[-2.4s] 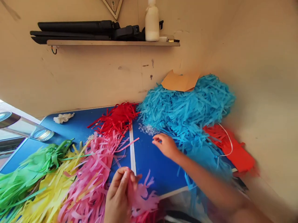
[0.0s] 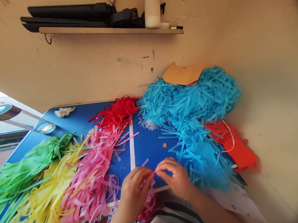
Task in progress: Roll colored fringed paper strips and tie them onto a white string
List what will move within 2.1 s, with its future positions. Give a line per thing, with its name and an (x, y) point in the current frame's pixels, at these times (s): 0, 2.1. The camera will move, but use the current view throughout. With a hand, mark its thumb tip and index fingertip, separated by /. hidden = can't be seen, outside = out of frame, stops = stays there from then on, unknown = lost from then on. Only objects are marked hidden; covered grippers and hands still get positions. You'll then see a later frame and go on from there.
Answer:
right hand: (156, 170)/(155, 174) (208, 139)/(205, 145)

